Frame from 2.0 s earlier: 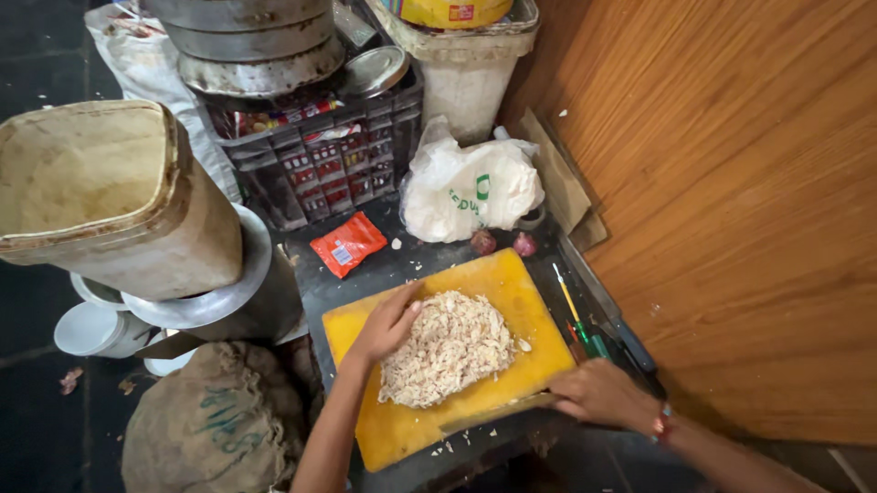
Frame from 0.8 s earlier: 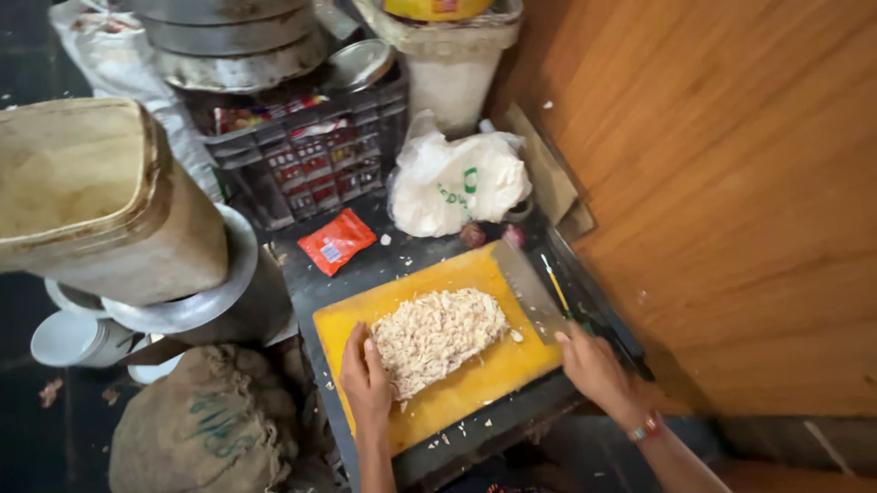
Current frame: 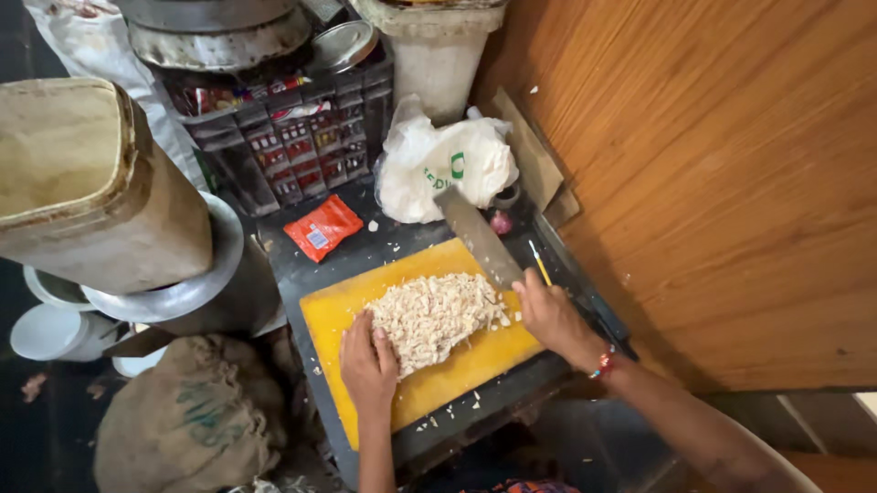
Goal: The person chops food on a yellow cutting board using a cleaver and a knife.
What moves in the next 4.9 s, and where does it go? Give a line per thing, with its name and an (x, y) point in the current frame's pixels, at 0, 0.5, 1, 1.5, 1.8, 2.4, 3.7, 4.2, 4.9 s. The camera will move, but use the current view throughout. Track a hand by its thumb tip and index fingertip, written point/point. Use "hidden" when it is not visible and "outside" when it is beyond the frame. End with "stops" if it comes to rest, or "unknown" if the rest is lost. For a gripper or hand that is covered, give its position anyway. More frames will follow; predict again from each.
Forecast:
steel cleaver knife: (482, 242) (480, 274) (476, 272) (476, 271) (470, 282) (467, 290) stops
right hand: (516, 297)/(526, 295) (519, 300)/(529, 295) (509, 303)/(520, 298) (511, 316)/(519, 310) (507, 325)/(516, 320) (504, 326)/(511, 324) (511, 319)/(518, 315) (508, 321)/(517, 317) (506, 322)/(512, 319)

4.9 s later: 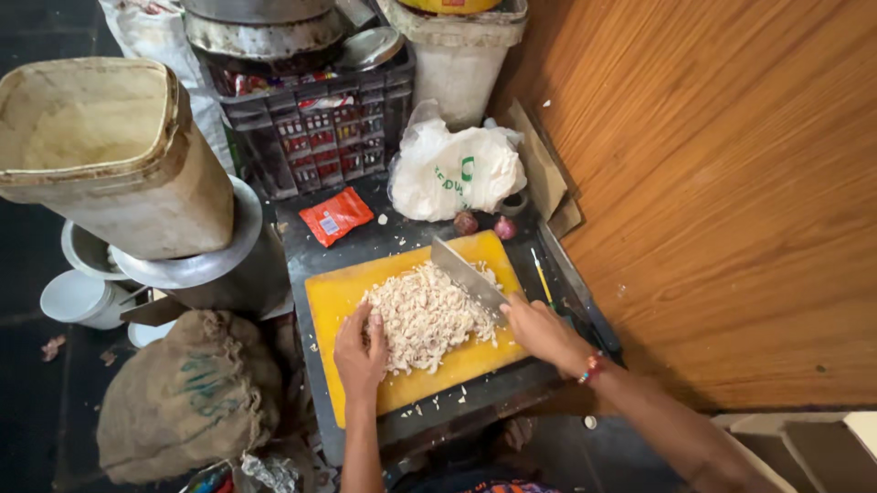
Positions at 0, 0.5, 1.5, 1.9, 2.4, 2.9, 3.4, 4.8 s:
left hand: (375, 316)/(367, 305) (376, 315)/(369, 304) (376, 319)/(368, 310) (380, 320)/(371, 312) (381, 336)/(354, 319) (391, 353)/(366, 337) (393, 347)/(366, 333) (366, 337)/(356, 328)
right hand: (505, 310)/(512, 308) (498, 310)/(505, 306) (510, 309)/(520, 306) (519, 314)/(526, 310) (513, 298)/(521, 293) (503, 306)/(506, 304) (503, 302)/(509, 292) (501, 303)/(507, 299)

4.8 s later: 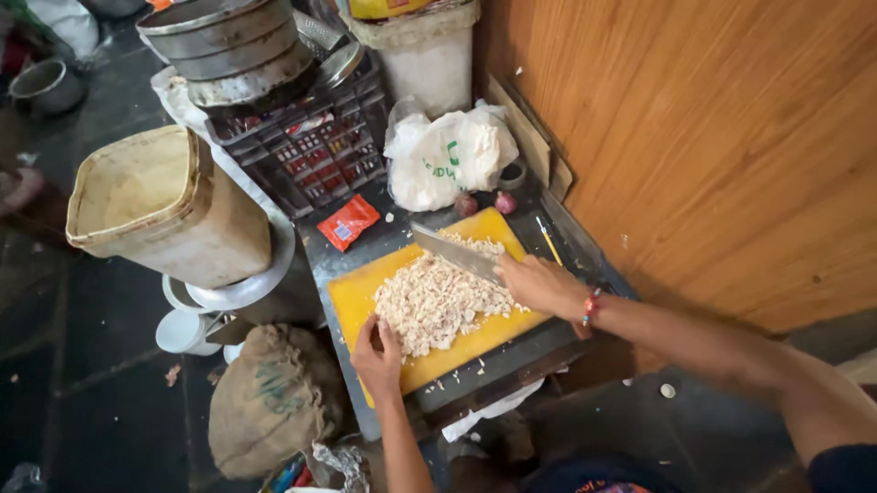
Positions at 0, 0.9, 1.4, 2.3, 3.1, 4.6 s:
steel cleaver knife: (460, 256) (459, 263) (446, 242) (465, 249) (476, 268) (434, 274)
left hand: (382, 318)/(374, 311) (381, 328)/(377, 321) (379, 327)/(375, 321) (375, 328)/(375, 323) (372, 332)/(371, 329) (379, 328)/(379, 326)
right hand: (499, 268)/(508, 265) (495, 282)/(502, 273) (490, 283)/(499, 279) (507, 273)/(518, 268) (513, 284)/(523, 282) (469, 278)/(476, 273)

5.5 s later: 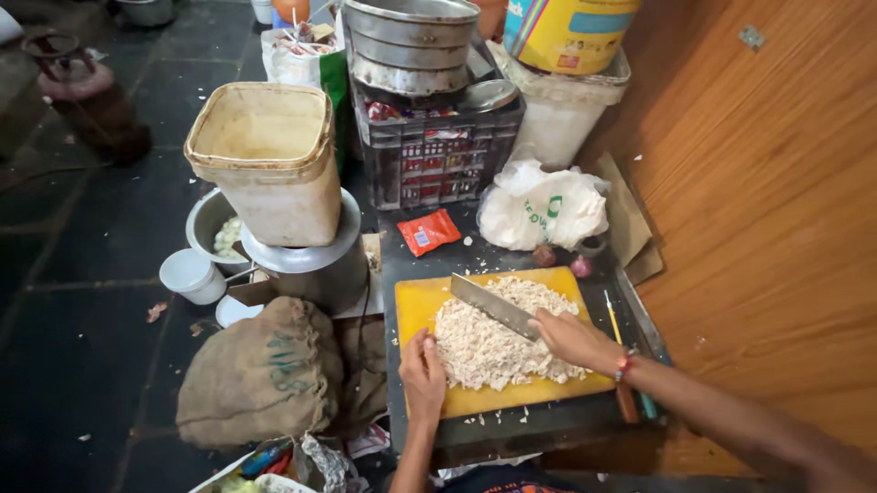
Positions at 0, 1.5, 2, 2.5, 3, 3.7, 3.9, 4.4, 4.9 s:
steel cleaver knife: (496, 307) (494, 321) (493, 335) (484, 347) (485, 349) (481, 343) (485, 351) (486, 355) (482, 357)
left hand: (425, 342)/(426, 331) (457, 329)/(444, 330) (446, 350)/(437, 345) (451, 359)/(439, 355) (453, 356)/(447, 354) (450, 358)/(440, 352) (443, 373)/(431, 368) (443, 373)/(436, 374) (445, 366)/(440, 368)
right hand: (534, 329)/(541, 324) (518, 326)/(537, 314) (520, 338)/(543, 326) (500, 348)/(525, 335) (508, 352)/(525, 339) (499, 350)/(524, 334) (509, 353)/(533, 340) (502, 357)/(526, 341) (493, 362)/(518, 343)

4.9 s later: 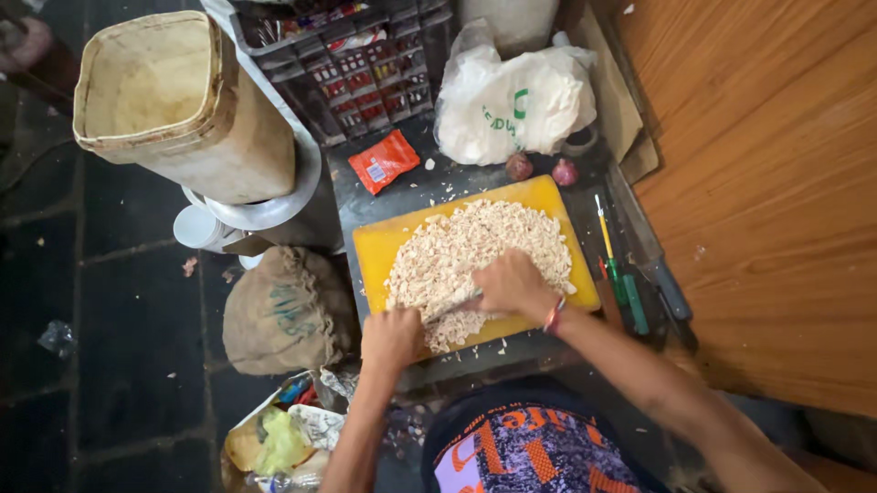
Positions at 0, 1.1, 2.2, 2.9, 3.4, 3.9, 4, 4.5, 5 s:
steel cleaver knife: (449, 307) (453, 301) (478, 294) (505, 299) (502, 296) (479, 298) (483, 293) (499, 289) (552, 276)
left hand: (415, 320)/(410, 324) (417, 321)/(404, 320) (436, 308)/(434, 307) (476, 303)/(472, 296) (479, 306)/(464, 300) (492, 263)/(467, 241) (502, 258)/(480, 233) (547, 320)/(533, 310) (673, 377)/(630, 334)
right hand: (457, 314)/(487, 285) (472, 303)/(496, 281) (494, 296)/(521, 272) (534, 298)/(542, 284) (529, 300)/(546, 284) (525, 302)/(542, 284) (527, 299)/(542, 281) (533, 295)/(550, 290) (675, 379)/(648, 340)

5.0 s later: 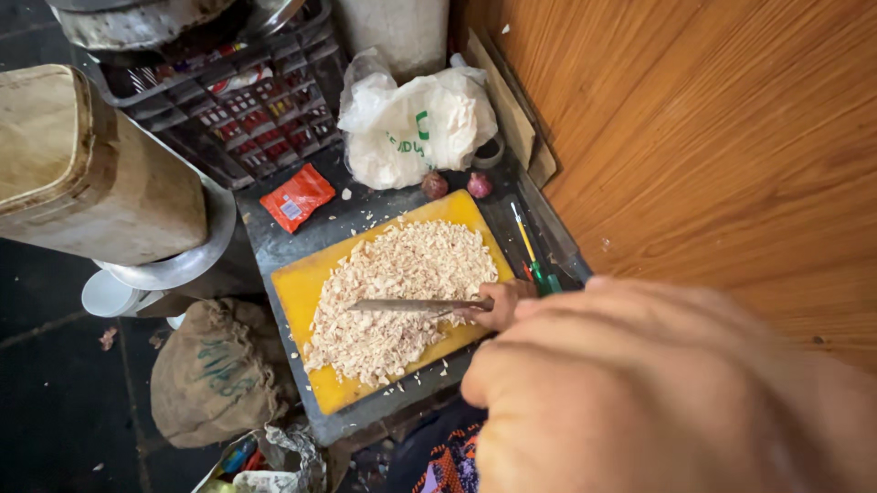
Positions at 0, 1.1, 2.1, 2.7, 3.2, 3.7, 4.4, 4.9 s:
steel cleaver knife: (415, 305) (442, 304) (410, 304) (392, 291) (400, 287) (400, 297) (414, 299) (419, 310)
left hand: (541, 386)/(500, 350) (408, 293)/(383, 258) (369, 325)/(360, 326) (366, 309)/(356, 304) (373, 316)/(363, 310) (368, 314)/(364, 313) (384, 311)/(376, 309) (390, 317)/(384, 317)
right hand: (529, 392)/(513, 354) (455, 320)/(488, 312) (435, 302)/(460, 281) (403, 290)/(433, 265) (425, 285)/(447, 263) (427, 296)/(446, 278) (434, 299)/(457, 280) (446, 296)/(464, 279)

